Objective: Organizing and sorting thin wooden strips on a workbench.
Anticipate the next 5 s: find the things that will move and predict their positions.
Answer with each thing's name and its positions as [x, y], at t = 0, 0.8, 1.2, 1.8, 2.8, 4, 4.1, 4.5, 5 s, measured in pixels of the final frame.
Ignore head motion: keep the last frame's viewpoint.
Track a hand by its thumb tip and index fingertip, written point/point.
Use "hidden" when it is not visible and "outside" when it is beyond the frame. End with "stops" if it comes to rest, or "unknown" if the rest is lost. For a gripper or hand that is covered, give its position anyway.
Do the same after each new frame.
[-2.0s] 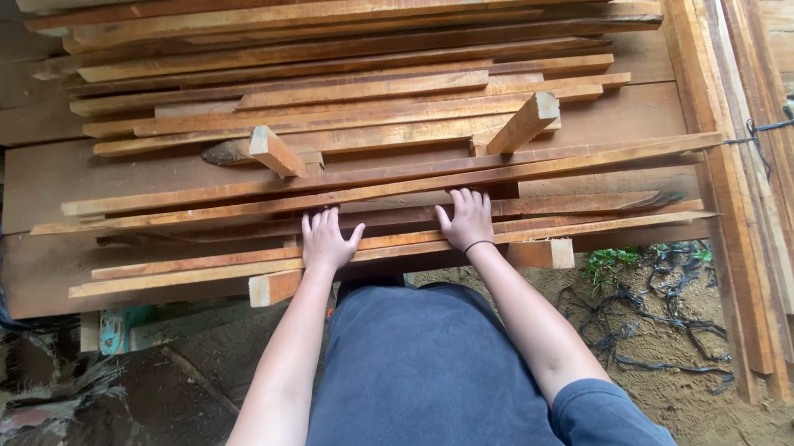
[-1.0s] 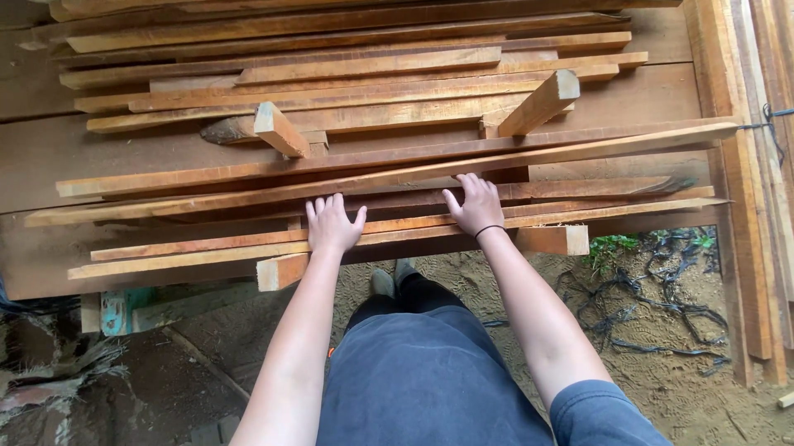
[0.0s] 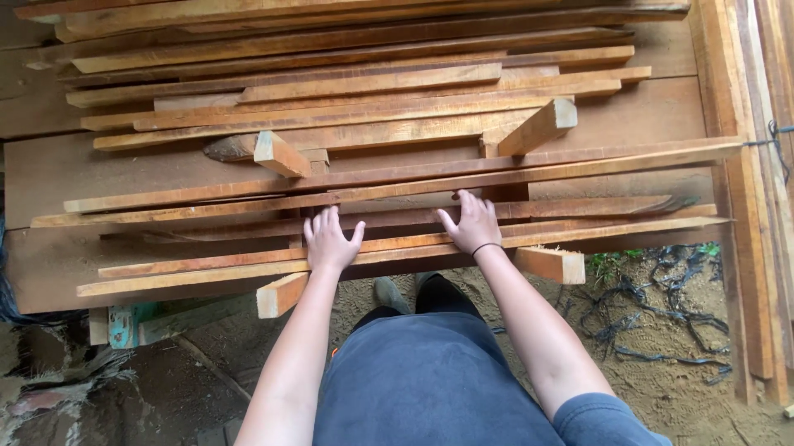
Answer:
long pale orange wooden strip: [387, 191] [381, 193] [387, 197] [381, 199] [374, 191] [374, 191] [374, 191] [374, 195] [375, 221]
tapered wooden strip with dark bark: [397, 218] [397, 218] [397, 218] [397, 218] [387, 217] [394, 235] stops
left hand: [362, 226]/[336, 209] [332, 210]/[323, 216] [336, 215]/[326, 216] [327, 217]/[325, 215] [355, 216]/[338, 221] [361, 226]/[356, 226] [361, 225]/[354, 205] [365, 229]/[349, 198] [365, 223]/[355, 214]
right hand: [443, 214]/[459, 192] [448, 208]/[460, 179] [454, 197]/[458, 180] [457, 198]/[460, 183] [450, 194]/[465, 204] [444, 214]/[455, 221] [446, 209]/[449, 199] [436, 212]/[449, 177] [439, 211]/[448, 205]

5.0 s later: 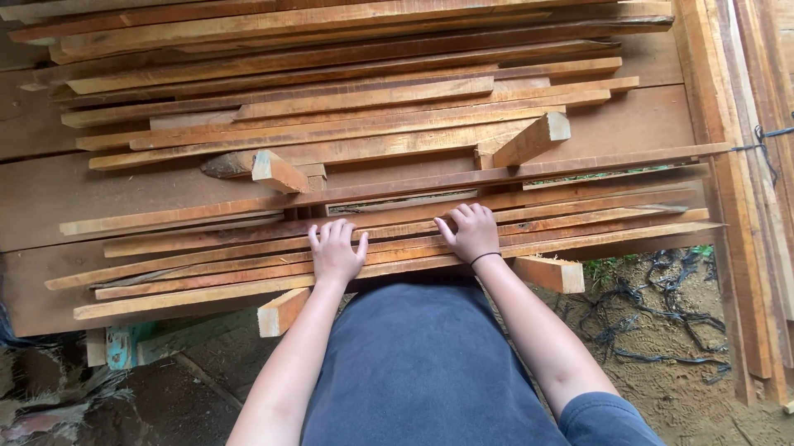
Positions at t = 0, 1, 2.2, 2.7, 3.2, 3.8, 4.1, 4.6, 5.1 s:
long pale orange wooden strip: [375, 233] [375, 232] [379, 251] [380, 230] [380, 228] [381, 222] [375, 219] stops
left hand: [365, 235]/[355, 227] [363, 234]/[351, 229] [365, 256]/[361, 246] [374, 234]/[364, 224] [378, 237]/[359, 232] [363, 226]/[352, 230] [366, 234]/[358, 237] [367, 234]/[355, 235] [368, 237]/[362, 232]
right hand: [438, 222]/[447, 216] [438, 225]/[454, 219] [439, 251]/[448, 232] [442, 229]/[446, 215] [432, 232]/[448, 219] [439, 218]/[446, 217] [440, 228]/[446, 225] [438, 231]/[445, 225] [439, 236]/[442, 223]

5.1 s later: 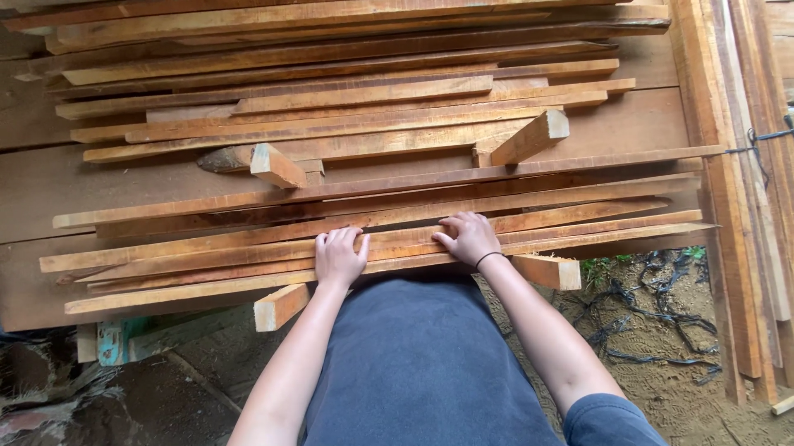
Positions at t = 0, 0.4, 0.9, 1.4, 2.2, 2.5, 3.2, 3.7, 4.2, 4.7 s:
long pale orange wooden strip: [372, 219] [372, 219] [372, 219] [372, 221] [375, 226] [376, 231] [388, 235] [378, 235] stops
reddish-brown wooden strip: [391, 201] [391, 201] [391, 201] [391, 201] [391, 201] [391, 201] [391, 201] [391, 201] [391, 201] [393, 222]
left hand: [367, 236]/[361, 231] [366, 237]/[360, 243] [371, 239]/[365, 244] [371, 236]/[359, 216] [377, 238]/[361, 219] [373, 232]/[361, 226] [368, 234]/[360, 233] [365, 232]/[360, 235] [375, 234]/[352, 209] [378, 233]/[351, 215]
right hand: [438, 236]/[441, 223] [438, 233]/[443, 230] [430, 232]/[443, 236] [438, 222]/[444, 205] [437, 228]/[448, 210] [434, 230]/[445, 220] [435, 232]/[441, 222] [432, 228]/[437, 224] [431, 227]/[446, 198] [429, 223]/[448, 201]

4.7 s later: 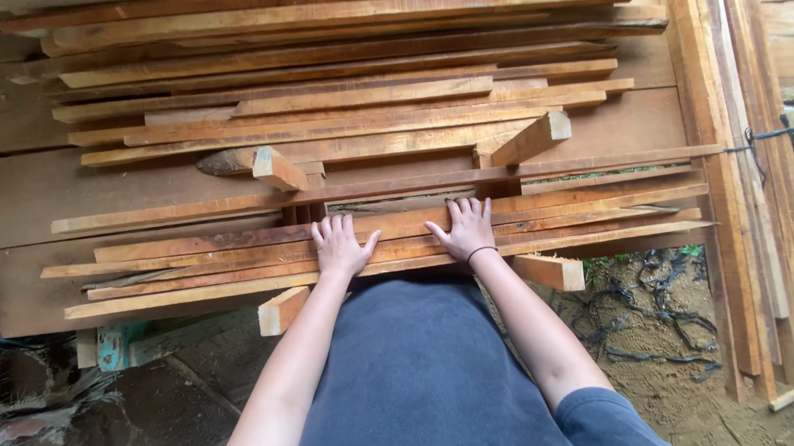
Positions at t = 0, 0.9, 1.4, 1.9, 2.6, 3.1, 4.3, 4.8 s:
reddish-brown wooden strip: [392, 225] [402, 232] [403, 247] [404, 256] [409, 256] [406, 250] [407, 257] [407, 257]
left hand: [377, 235]/[350, 217] [371, 234]/[358, 221] [371, 240]/[364, 244] [371, 244]/[364, 251] [382, 259]/[375, 253] [383, 259]/[374, 250] [377, 229]/[355, 193] [377, 231]/[354, 202]
right hand: [428, 225]/[447, 202] [432, 229]/[446, 216] [433, 238]/[449, 237] [430, 248]/[439, 237] [428, 266]/[436, 245] [431, 253]/[434, 241] [428, 221]/[446, 183] [431, 220]/[443, 193]

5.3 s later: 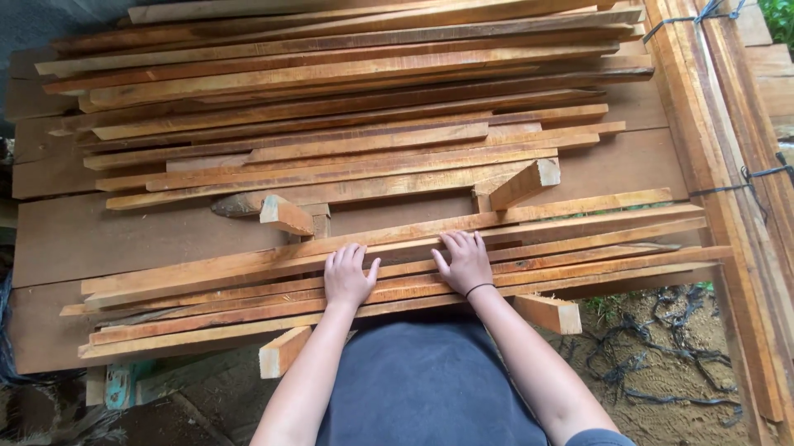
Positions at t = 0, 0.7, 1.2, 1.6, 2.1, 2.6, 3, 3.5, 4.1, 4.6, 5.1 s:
brown wooden strip with pale end: [396, 250] [400, 250] [400, 261] [400, 265] [404, 269] stops
golden orange wooden strip: [382, 237] [382, 237] [382, 237] [382, 237] [382, 237] [382, 237] [382, 237] [377, 229] [380, 249] [385, 251] [385, 263]
left hand: [379, 262]/[365, 248] [375, 259]/[365, 250] [381, 262]/[371, 255] [380, 260]/[372, 264] [379, 260]/[370, 265] [383, 269]/[378, 264] [380, 261]/[372, 273] [376, 250]/[367, 233] [381, 252]/[363, 249] [376, 251]/[362, 248] [367, 254]/[363, 259]
right hand: [434, 253]/[440, 235] [429, 254]/[440, 238] [429, 256]/[438, 243] [430, 257]/[439, 252] [428, 263]/[435, 249] [429, 270]/[436, 262] [427, 265]/[436, 268] [426, 242]/[435, 215] [425, 243]/[441, 241] [427, 245]/[440, 240] [430, 259]/[440, 252]

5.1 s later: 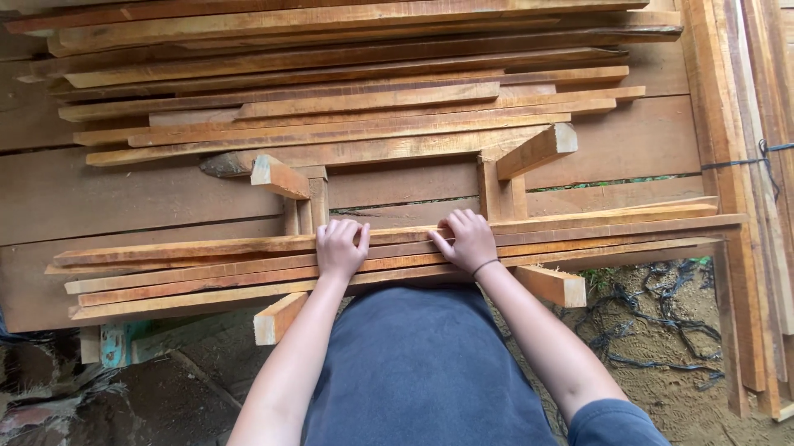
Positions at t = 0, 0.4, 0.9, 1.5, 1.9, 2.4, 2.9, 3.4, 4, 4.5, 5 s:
long pale orange wooden strip: [386, 240] [386, 240] [385, 234] [384, 227] [383, 223] [378, 219] [379, 201] [379, 201] [382, 224] [392, 223] [381, 225]
left hand: [367, 226]/[363, 232] [367, 228]/[364, 232] [371, 229]/[363, 225] [378, 231]/[363, 222] [375, 224]/[360, 221] [380, 230]/[361, 211] [373, 229]/[367, 232] [369, 217]/[360, 223] stops
right hand: [432, 234]/[443, 226] [430, 236]/[438, 224] [432, 231]/[439, 217] [431, 228]/[440, 210] [430, 224]/[446, 212] [438, 215]/[444, 205] [436, 223]/[449, 227] [438, 209]/[445, 214] [431, 214]/[449, 216] [433, 215]/[445, 208] [429, 221]/[448, 213]

